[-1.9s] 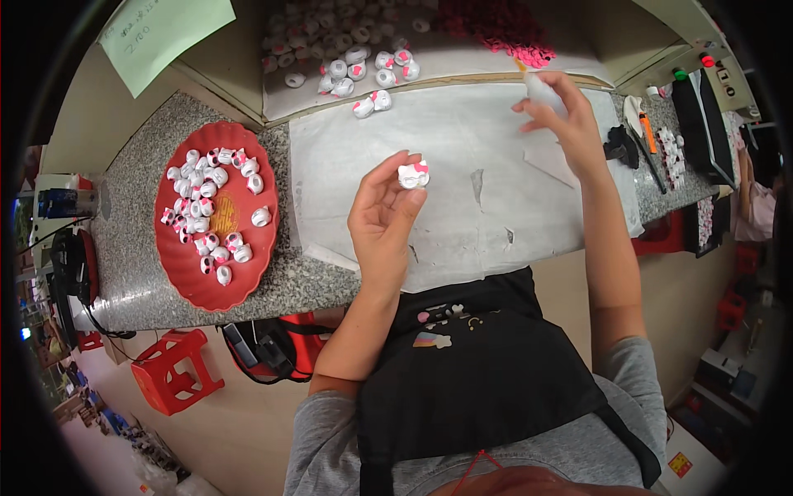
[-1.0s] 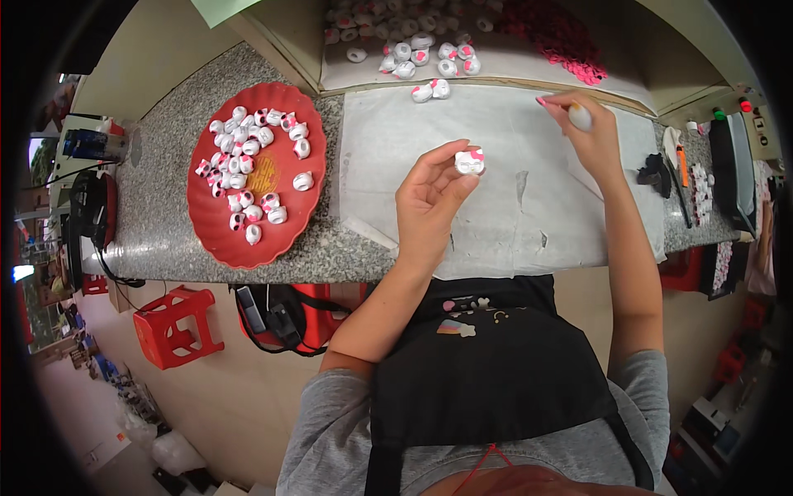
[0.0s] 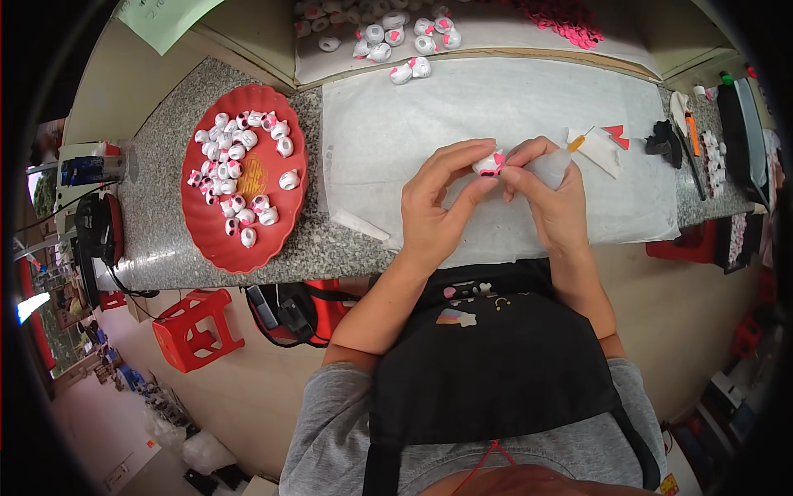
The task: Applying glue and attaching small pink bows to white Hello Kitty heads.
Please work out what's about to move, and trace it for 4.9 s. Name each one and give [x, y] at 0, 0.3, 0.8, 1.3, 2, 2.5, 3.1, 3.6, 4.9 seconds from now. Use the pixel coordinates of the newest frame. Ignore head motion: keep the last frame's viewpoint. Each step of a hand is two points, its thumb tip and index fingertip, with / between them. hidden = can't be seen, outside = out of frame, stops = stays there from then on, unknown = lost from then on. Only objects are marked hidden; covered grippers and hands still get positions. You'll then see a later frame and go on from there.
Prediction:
translucent glue bottle with orange needle tip: [551, 166] [540, 182] [552, 181] [553, 180] [545, 165] [576, 161] [577, 216] [565, 220] [561, 222]
white Hello Kitty head: [488, 162] [493, 169] [503, 180] [502, 176] hidden hidden hidden hidden hidden
white Hello Kitty head: [400, 74] [400, 74] [400, 74] [400, 74] [400, 74] [429, 105] [479, 156] [480, 157] [483, 163]
small pink and black accessory: [491, 174] [492, 180] [501, 191] [506, 187] hidden hidden hidden hidden hidden
left hand: [489, 181]/[487, 148] [484, 186]/[484, 151] [494, 195]/[500, 169] [493, 188]/[496, 159] [368, 114]/[355, 87] [437, 115]/[433, 92] [482, 175]/[468, 134] [484, 178]/[469, 137] [489, 183]/[479, 146]
right hand: [508, 173]/[514, 162] [500, 192]/[501, 155] [506, 198]/[506, 166] [511, 195]/[506, 165] [533, 189]/[537, 131] [577, 177]/[570, 135] [551, 230]/[601, 205] [531, 240]/[580, 214] [525, 237]/[574, 210]

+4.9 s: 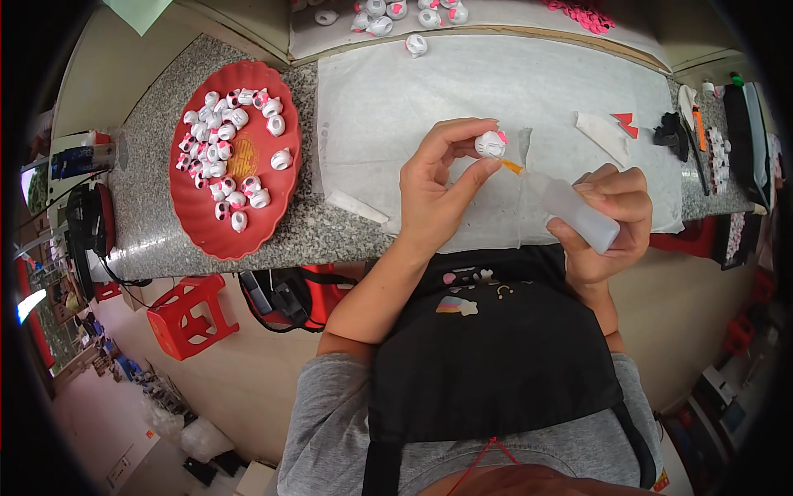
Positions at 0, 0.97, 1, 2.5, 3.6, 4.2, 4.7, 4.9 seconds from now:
translucent glue bottle with orange needle tip: [576, 211] outside outside [559, 154] [558, 168] [577, 171] [571, 164] [580, 160]
white Hello Kitty head: [491, 144] [471, 127] [470, 127] [495, 144] [509, 156] [524, 164] [501, 182] hidden
small pink and black accessory: hidden hidden hidden [494, 155] [505, 166] hidden hidden hidden
left hand: [497, 166]/[488, 125] [477, 146]/[461, 108] [478, 146]/[461, 108] [494, 164]/[491, 127] [503, 171]/[503, 138] [519, 175]/[525, 155] [493, 181]/[491, 158] [306, 125]/[260, 100]
right hand: [536, 225]/[590, 199] [549, 1]/[567, 1] [552, 2]/[568, 2] [511, 158]/[519, 147] [515, 172]/[510, 143] [534, 170]/[535, 145] [534, 163]/[537, 122] [550, 168]/[565, 112]

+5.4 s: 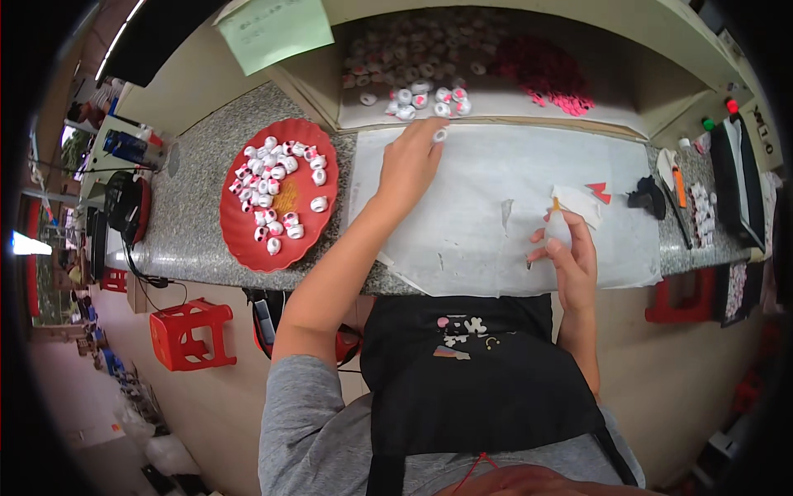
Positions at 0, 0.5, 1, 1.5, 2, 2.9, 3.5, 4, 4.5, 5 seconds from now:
translucent glue bottle with orange needle tip: [558, 229] [584, 215] [556, 249] [550, 253] [553, 252] [553, 249] [553, 88] [550, 87] [560, 176] [549, 209]
white Hello Kitty head: [440, 135] [483, 192] [485, 203] [488, 205] [490, 206] [491, 206] [476, 195] stops
small pink and black accessory: hidden hidden hidden hidden hidden hidden hidden [538, 103] [525, 172] [510, 205]
left hand: [441, 147]/[443, 127] [481, 207]/[482, 185] [486, 219]/[479, 188] [488, 222]/[481, 190] [490, 222]/[485, 189] [489, 222]/[489, 194] [480, 213]/[472, 181] stops
right hand: [552, 242]/[551, 215] [581, 222]/[589, 207] [529, 260]/[569, 240] [522, 264]/[561, 246] [524, 261]/[564, 241] [531, 255]/[563, 237] [542, 96]/[556, 92] [543, 96]/[550, 88] [532, 179]/[532, 169] [521, 208]/[522, 201]

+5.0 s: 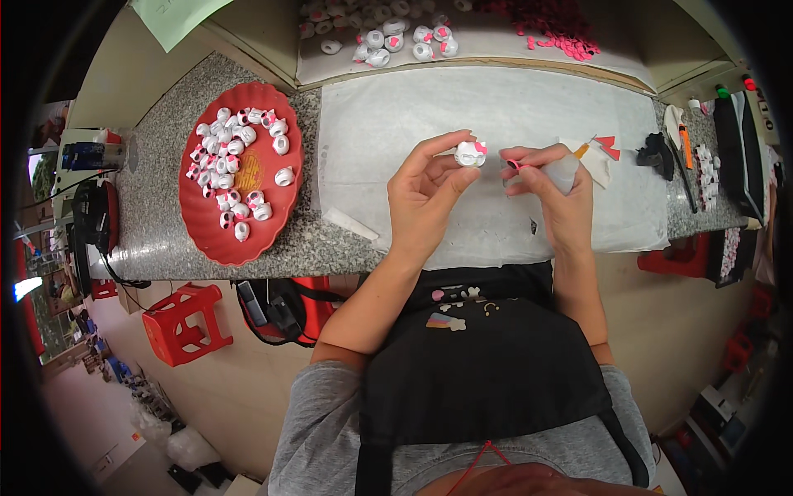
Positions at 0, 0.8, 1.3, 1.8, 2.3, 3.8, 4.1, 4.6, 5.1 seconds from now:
translucent glue bottle with orange needle tip: [561, 170] [551, 181] [539, 177] [544, 190] [549, 187] [538, 187] [536, 190] [545, 185] [545, 183]
white Hello Kitty head: [471, 154] [482, 161] [484, 168] [497, 184] [501, 177] [486, 170] [484, 172] [494, 175] [501, 175]
small pink and black accessory: [514, 164] [494, 180] [486, 180] [495, 195] [499, 188] hidden hidden hidden hidden
left hand: [476, 174]/[463, 134] [479, 177]/[479, 145] [485, 185]/[479, 150] [486, 196]/[491, 167] [490, 193]/[493, 161] [480, 183]/[479, 159] [476, 188]/[476, 158] [491, 196]/[494, 170] [492, 187]/[494, 160]
right hand: [528, 168]/[528, 159] [508, 185]/[511, 176] [502, 187]/[511, 164] [500, 200]/[504, 169] [507, 195]/[505, 165] [495, 190]/[494, 159] [493, 192]/[490, 157] [507, 190]/[497, 163] [509, 184]/[506, 156]

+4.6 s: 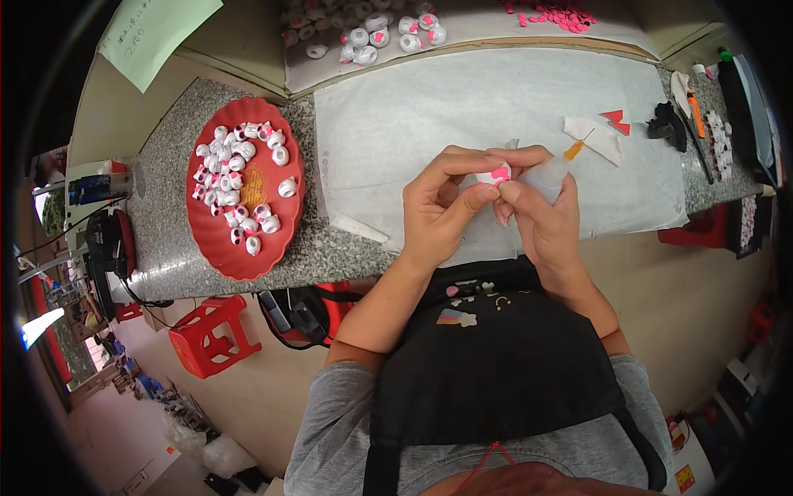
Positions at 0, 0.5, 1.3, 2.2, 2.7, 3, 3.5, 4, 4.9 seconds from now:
translucent glue bottle with orange needle tip: [548, 177] [548, 174] [561, 163] [591, 161] [613, 192] [577, 232] stops
white Hello Kitty head: [493, 172] [500, 171] [265, 174] hidden hidden hidden hidden hidden hidden
white Hello Kitty head: [436, 36] [436, 36] [436, 36] [456, 102] [471, 155] [471, 157] [475, 159] stops
left hand: [492, 195]/[492, 167] [491, 185]/[491, 157] [286, 177]/[266, 163] [458, 110]/[452, 80] [472, 174]/[458, 131] [472, 178]/[454, 134] [476, 182]/[458, 137] stops
right hand: [507, 187]/[495, 158] [510, 179]/[505, 149] [524, 162]/[521, 118] [593, 181]/[587, 137] [609, 205]/[633, 175] [536, 249]/[593, 221] [527, 249]/[583, 223] [541, 248]/[591, 224] [534, 249]/[590, 230]

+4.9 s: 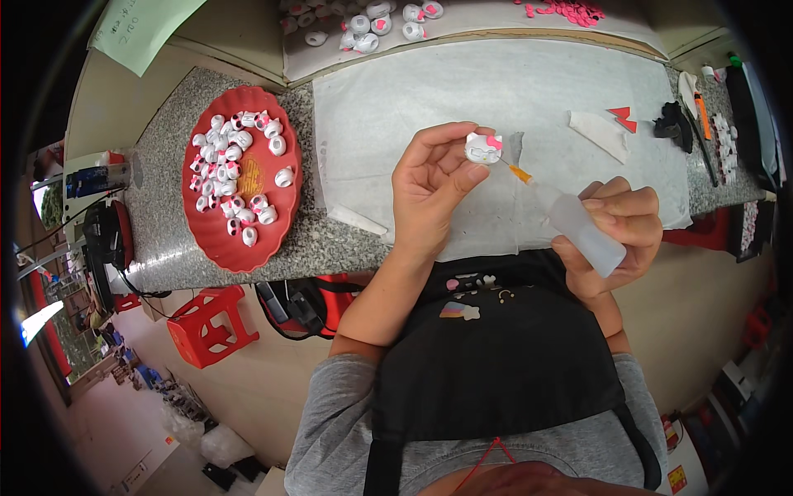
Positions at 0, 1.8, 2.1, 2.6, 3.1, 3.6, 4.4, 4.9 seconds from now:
translucent glue bottle with orange needle tip: [582, 229] [586, 205] [596, 89] [549, 38] [595, 162] [567, 159] [551, 171] [557, 175]
white Hello Kitty head: [484, 148] [479, 145] [456, 135] [460, 134] [477, 142] [492, 147] [501, 167] [509, 176]
small pink and black accessory: hidden hidden hidden [536, 24] [533, 145] [505, 166] [498, 179] [508, 187]
left hand: [485, 170]/[468, 125] [483, 168]/[467, 129] [465, 157]/[443, 119] [467, 153]/[446, 114] [484, 165]/[465, 126] [488, 167]/[481, 136] [492, 183]/[489, 151] [497, 191]/[500, 161]
right hand: [540, 239]/[598, 223] [550, 212]/[602, 189] [580, 104]/[591, 73] [546, 37]/[541, 24] [550, 153]/[548, 143] [525, 167]/[532, 163] [503, 187]/[504, 148] [512, 193]/[513, 160]

